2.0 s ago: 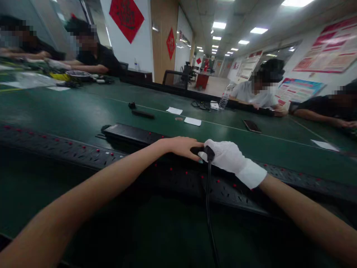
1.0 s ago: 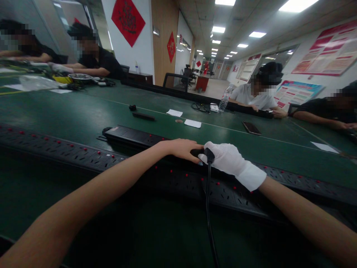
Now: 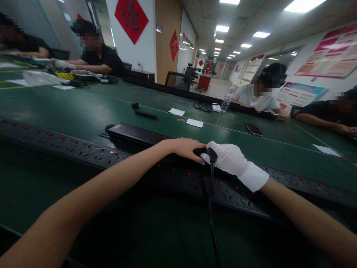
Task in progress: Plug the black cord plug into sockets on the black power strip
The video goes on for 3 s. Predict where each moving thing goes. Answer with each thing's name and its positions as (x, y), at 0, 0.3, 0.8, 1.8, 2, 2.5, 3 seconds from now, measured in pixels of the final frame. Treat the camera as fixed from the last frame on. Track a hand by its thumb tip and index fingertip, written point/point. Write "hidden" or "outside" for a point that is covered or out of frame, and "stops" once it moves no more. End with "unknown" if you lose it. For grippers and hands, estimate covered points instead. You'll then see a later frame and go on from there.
black cord plug: (212, 156) (212, 155) (212, 155) (212, 155) (212, 155) (212, 155) (200, 143)
left hand: (203, 162)/(208, 148) (203, 163)/(209, 147) (203, 162)/(209, 147) (203, 162)/(209, 147) (200, 164)/(208, 148) (184, 161)/(190, 146) (183, 162)/(189, 146)
right hand: (206, 153)/(209, 149) (205, 153)/(209, 149) (205, 153)/(209, 148) (206, 154)/(210, 150) (205, 153)/(209, 149) (207, 150)/(211, 148) (194, 142)/(198, 143)

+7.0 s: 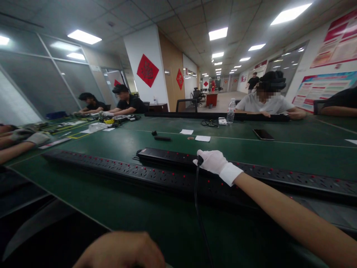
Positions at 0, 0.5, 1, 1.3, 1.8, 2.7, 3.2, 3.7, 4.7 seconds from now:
black cord plug: (200, 160) (200, 159) (200, 161) (202, 160) (203, 157) (190, 158) stops
left hand: (163, 248)/(170, 250) (195, 152)/(196, 150) (194, 157)/(197, 155) (191, 158)/(191, 153) (187, 168)/(191, 151) (186, 168)/(188, 156) stops
right hand: (196, 160)/(201, 156) (196, 158)/(200, 155) (196, 158)/(200, 155) (195, 157)/(201, 157) (199, 151)/(203, 152) (184, 153)/(189, 153) (185, 157)/(189, 154) stops

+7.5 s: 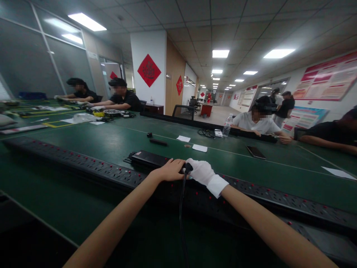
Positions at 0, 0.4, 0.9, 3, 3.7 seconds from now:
black cord plug: (189, 167) (188, 167) (188, 167) hidden (177, 160)
left hand: (190, 177)/(188, 162) (189, 177)/(188, 162) (188, 177)/(188, 163) (165, 171)/(168, 156) (165, 171)/(168, 156)

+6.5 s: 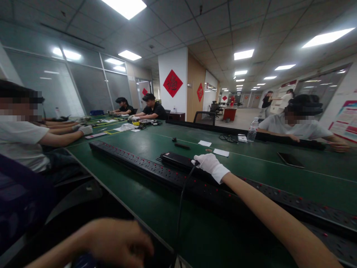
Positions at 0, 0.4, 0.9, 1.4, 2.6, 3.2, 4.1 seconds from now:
left hand: (156, 223)/(161, 223) (192, 159)/(197, 158) (193, 171)/(198, 161) (193, 169)/(197, 160) (193, 169)/(197, 160) stops

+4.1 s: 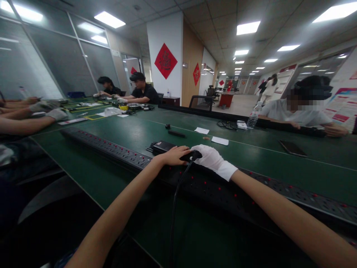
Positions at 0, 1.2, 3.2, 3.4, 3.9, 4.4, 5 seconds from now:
black cord plug: (196, 155) (186, 145) (186, 152) stops
right hand: (194, 157)/(191, 151) (182, 147)/(186, 141) (185, 155)/(183, 146) stops

